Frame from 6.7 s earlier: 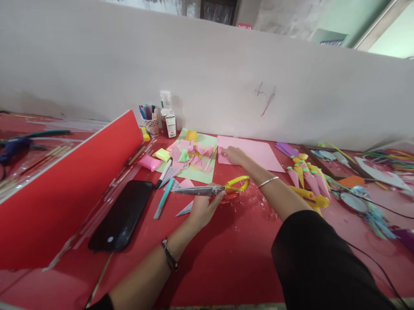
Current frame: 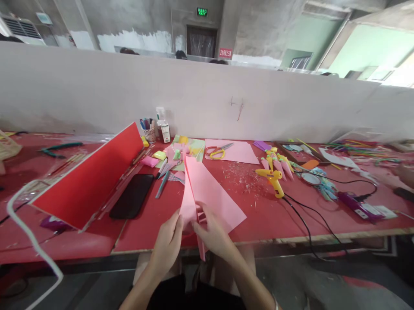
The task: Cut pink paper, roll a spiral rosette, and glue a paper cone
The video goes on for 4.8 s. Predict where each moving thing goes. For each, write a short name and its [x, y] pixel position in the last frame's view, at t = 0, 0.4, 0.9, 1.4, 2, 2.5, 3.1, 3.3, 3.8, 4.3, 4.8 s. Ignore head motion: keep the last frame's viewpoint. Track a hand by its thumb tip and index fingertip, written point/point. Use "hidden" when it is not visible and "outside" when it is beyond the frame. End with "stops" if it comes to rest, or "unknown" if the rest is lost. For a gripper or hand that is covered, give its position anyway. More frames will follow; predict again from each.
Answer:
pink paper sheet: [189, 202] [173, 198] [176, 194] [180, 195] [180, 197] [203, 196] [201, 212] [198, 219] [200, 207] [208, 184] [211, 186]
pink paper sheet: [215, 196] [207, 187] [215, 124] [220, 146] [221, 151] stops
left hand: [182, 216]/[187, 213] [158, 217]/[159, 211] [149, 219]/[146, 212] [150, 221]/[148, 212] [144, 218]/[144, 216] [150, 195]/[152, 188] unknown
right hand: [193, 223]/[193, 204] [220, 190]/[215, 195] [244, 115]/[239, 112] [223, 152]/[224, 148] [210, 182]/[211, 173] [231, 189]/[233, 194] [231, 230]/[216, 212] [222, 240]/[202, 227] [230, 224]/[226, 192] [221, 177]/[217, 170] [219, 183]/[220, 176]

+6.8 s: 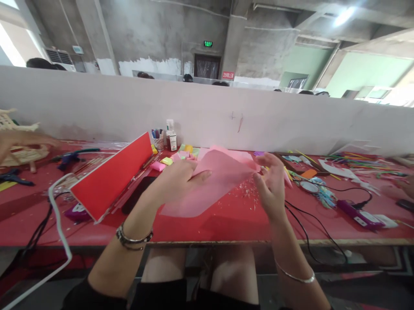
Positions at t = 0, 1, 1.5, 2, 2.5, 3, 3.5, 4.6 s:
pink paper sheet: [208, 183] [204, 204] [196, 201] [196, 209] [196, 210] [196, 206] [203, 210] [211, 222]
left hand: [210, 174]/[185, 180] [210, 168]/[201, 180] [202, 165]/[190, 174] [204, 164]/[191, 174] [204, 163]/[193, 175] [202, 169]/[193, 180] [205, 179]/[195, 190] [210, 194]/[205, 200]
right hand: [252, 173]/[259, 155] [221, 173]/[228, 186] [222, 181]/[224, 180] [225, 181]/[230, 194] [228, 181]/[235, 195] [224, 182]/[225, 187] [227, 180]/[234, 193] [213, 191]/[213, 198]

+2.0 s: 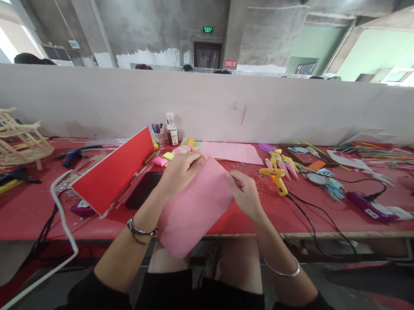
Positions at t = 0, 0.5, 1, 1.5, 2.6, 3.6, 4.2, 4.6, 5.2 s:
pink paper sheet: [197, 205] [198, 206] [198, 202] [204, 206] [214, 216] [218, 200] stops
left hand: [204, 158]/[191, 169] [205, 157]/[193, 170] [203, 164]/[194, 175] [206, 174]/[196, 185] [212, 188]/[207, 195] [219, 218]/[228, 214] [196, 245]/[207, 223] [193, 249]/[205, 223] [184, 251]/[198, 225]
right hand: [227, 175]/[233, 188] [230, 175]/[238, 189] [226, 177]/[228, 181] [229, 174]/[237, 187] [215, 185]/[216, 192] [215, 181]/[218, 186] [216, 182]/[216, 184] [209, 241]/[201, 221] [241, 226]/[234, 218]

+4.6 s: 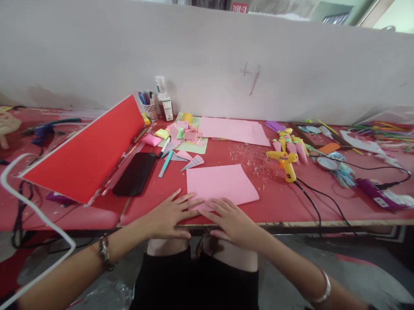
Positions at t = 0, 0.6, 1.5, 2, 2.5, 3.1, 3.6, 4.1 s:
pink paper sheet: [220, 187] [218, 187] [210, 190] [223, 187] [203, 191] [207, 183] [212, 205] [223, 207]
left hand: [191, 240]/[204, 211] [181, 241]/[197, 214] [193, 223]/[194, 217] [202, 201]/[191, 205] [169, 175]/[166, 185] [169, 170]/[165, 176] [206, 170]/[201, 172] [182, 171]/[178, 179]
right hand: [209, 232]/[199, 210] [244, 216]/[235, 207] [214, 226]/[209, 208] [206, 199]/[208, 206] [243, 180]/[240, 186] [257, 173]/[250, 166] [217, 176]/[219, 181] [234, 182]/[239, 191]

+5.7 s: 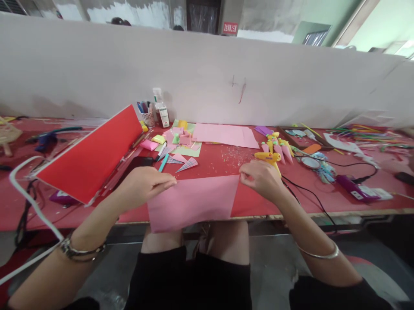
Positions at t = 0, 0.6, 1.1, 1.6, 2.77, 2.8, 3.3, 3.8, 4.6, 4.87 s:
pink paper sheet: [194, 201] [196, 208] [214, 214] [216, 191] [215, 190] [215, 190] [219, 193] [209, 191] [212, 197] [212, 198]
right hand: [244, 173]/[243, 181] [199, 186]/[205, 191] [222, 185]/[230, 195] [234, 176]/[237, 183] [219, 222]/[214, 204] [219, 222]/[214, 205] [226, 209]/[222, 209] [231, 179]/[231, 188] [246, 194]/[254, 205] [246, 196]/[256, 207]

